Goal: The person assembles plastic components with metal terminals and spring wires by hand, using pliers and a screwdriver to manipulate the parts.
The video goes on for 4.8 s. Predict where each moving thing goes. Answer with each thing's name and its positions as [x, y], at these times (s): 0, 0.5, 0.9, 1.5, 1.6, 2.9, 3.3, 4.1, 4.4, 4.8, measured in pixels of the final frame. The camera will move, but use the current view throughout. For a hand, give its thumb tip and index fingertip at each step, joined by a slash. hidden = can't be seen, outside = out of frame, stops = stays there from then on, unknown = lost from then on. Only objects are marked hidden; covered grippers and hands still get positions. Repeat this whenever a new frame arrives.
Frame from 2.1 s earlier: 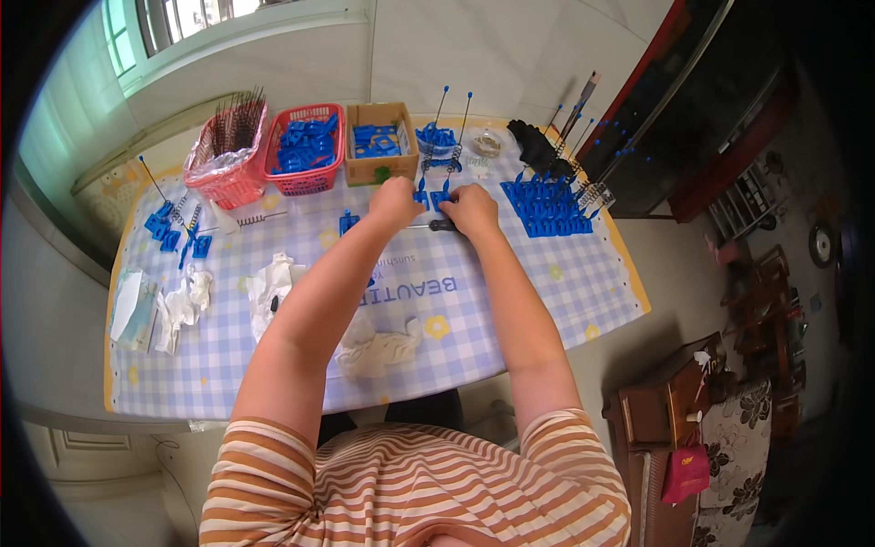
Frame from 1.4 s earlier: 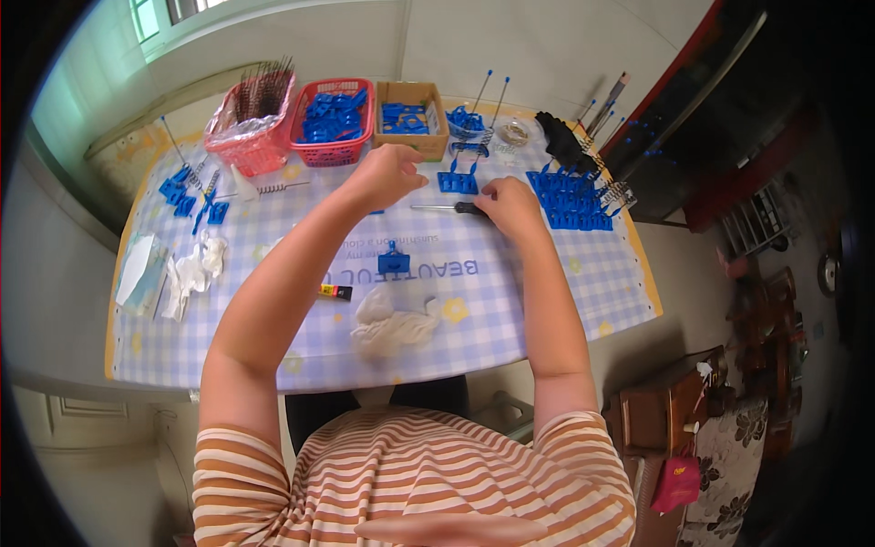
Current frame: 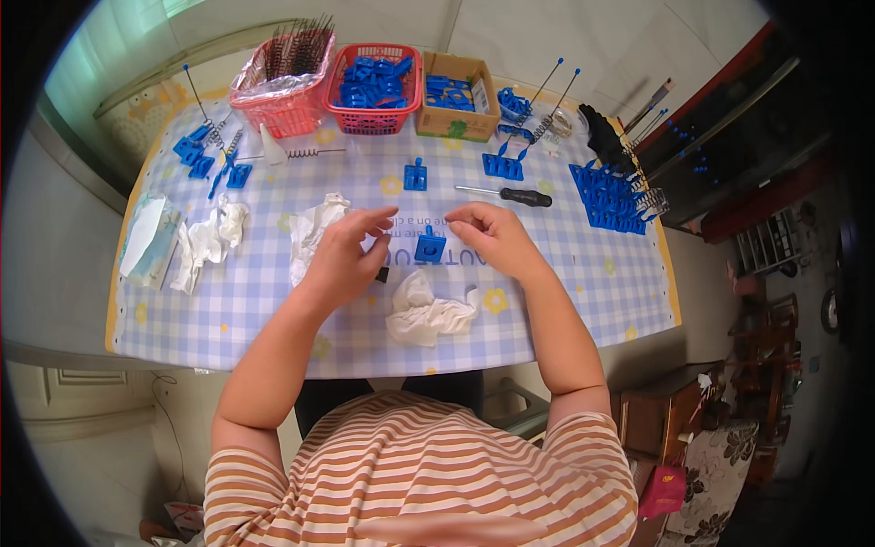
left hand: [386, 240]/[395, 212] [373, 228]/[388, 203] [370, 231]/[383, 207] [373, 215]/[375, 231] [371, 213]/[371, 234] [361, 208]/[362, 221] [347, 203]/[343, 195] [348, 209]/[357, 209] [338, 215]/[352, 208] [335, 213]/[353, 218]
right hand: [453, 229]/[450, 223] [464, 237]/[458, 233] [454, 246]/[450, 241] [453, 244]/[450, 237] stops

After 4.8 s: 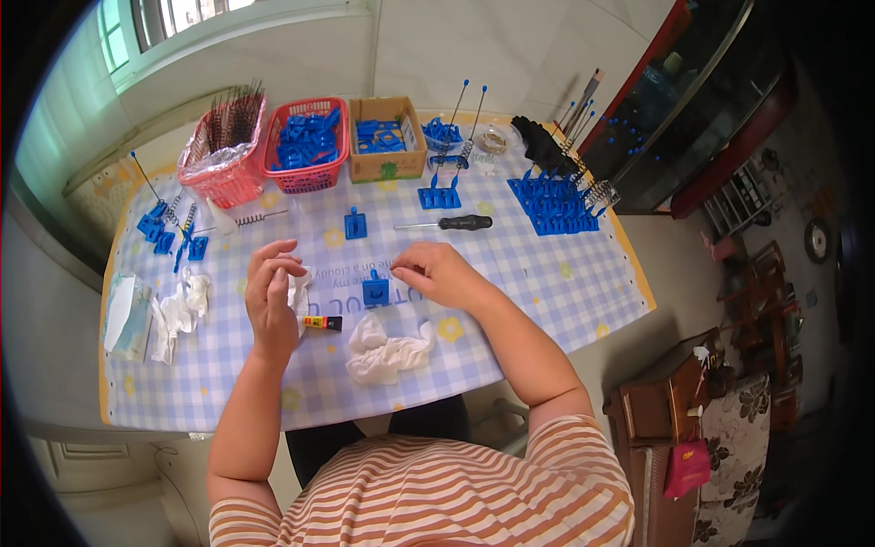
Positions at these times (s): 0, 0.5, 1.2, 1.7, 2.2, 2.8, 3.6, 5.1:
left hand: [282, 273]/[299, 275] [302, 270]/[310, 266] [305, 270]/[299, 269] [297, 266]/[301, 267] [307, 270]/[305, 267] [316, 275]/[310, 272] [316, 276]/[306, 278] [308, 268]/[299, 264]

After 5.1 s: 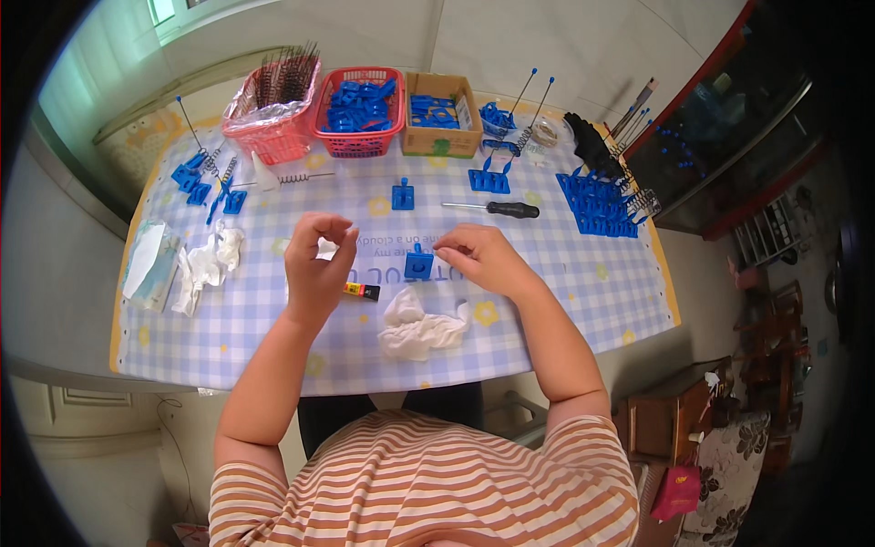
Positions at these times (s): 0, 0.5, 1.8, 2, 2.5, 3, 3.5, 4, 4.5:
left hand: [351, 232]/[344, 228] [374, 243]/[373, 233] [404, 284]/[405, 222] stops

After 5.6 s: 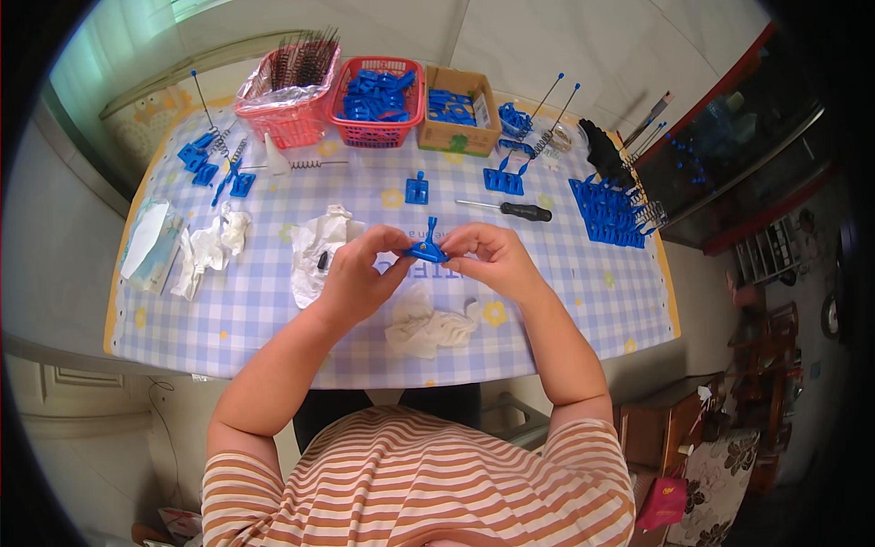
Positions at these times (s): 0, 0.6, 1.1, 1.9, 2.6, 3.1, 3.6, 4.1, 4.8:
left hand: [408, 260]/[405, 240] [403, 257]/[404, 250] [405, 258]/[406, 251] [405, 259]/[406, 250] [410, 265]/[402, 249] [415, 266]/[412, 256] [416, 262]/[414, 255] [414, 263]/[413, 254] [409, 272]/[404, 256]

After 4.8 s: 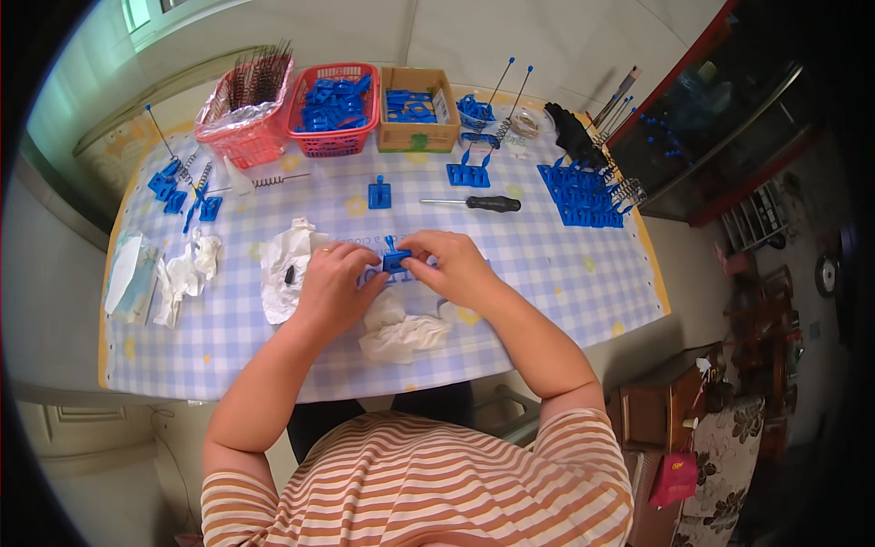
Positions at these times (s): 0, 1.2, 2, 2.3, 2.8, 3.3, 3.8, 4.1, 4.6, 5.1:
left hand: [379, 278]/[373, 263] [335, 264]/[341, 228] unknown
right hand: [406, 265]/[402, 248] [413, 252]/[410, 236] [414, 237]/[413, 231] [418, 242]/[416, 234] [416, 239]/[416, 235] [416, 242]/[413, 235] [417, 243]/[416, 239] [421, 238]/[421, 234] [523, 198]/[523, 196] [500, 143]/[501, 140]

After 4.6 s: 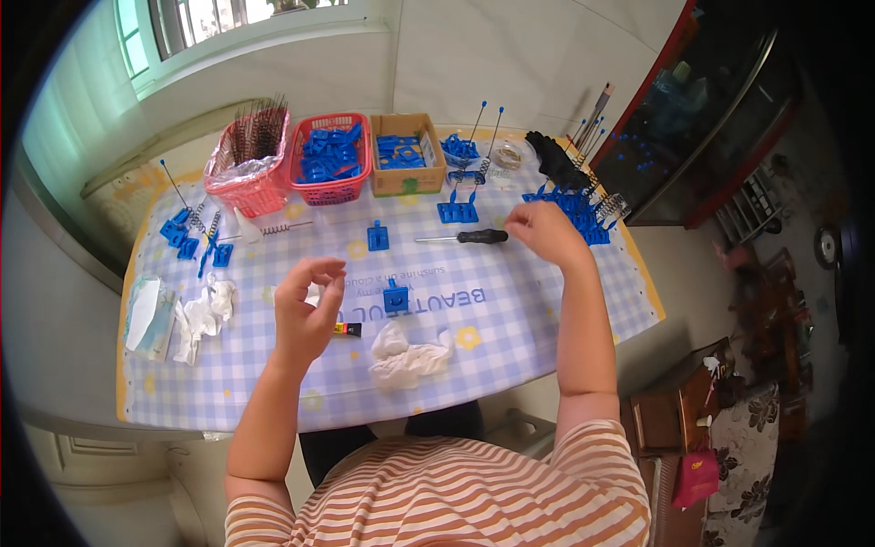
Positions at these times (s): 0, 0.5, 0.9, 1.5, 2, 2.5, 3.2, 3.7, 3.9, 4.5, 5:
blue plastic clip with square base and stem: [395, 298] [395, 298] [395, 298] [395, 298] [395, 298] [395, 298] [395, 298] [400, 293] [406, 282] stops
left hand: [337, 278]/[337, 263] [346, 285]/[352, 275] [341, 285]/[347, 272] [341, 284]/[348, 272] [345, 284]/[350, 274] [357, 288]/[359, 280] [374, 307]/[376, 308] [362, 298]/[360, 293] [366, 304]/[366, 300] [361, 313]/[366, 303] [357, 311]/[364, 302]
right hand: [508, 228]/[509, 225] [486, 177]/[487, 173] [483, 178]/[482, 172] [483, 180]/[485, 176] [502, 203]/[503, 201] [407, 287]/[399, 262] [386, 315]/[379, 296] [402, 298]/[398, 284] [410, 286]/[406, 272] [403, 284]/[403, 270] [413, 276]/[415, 263]

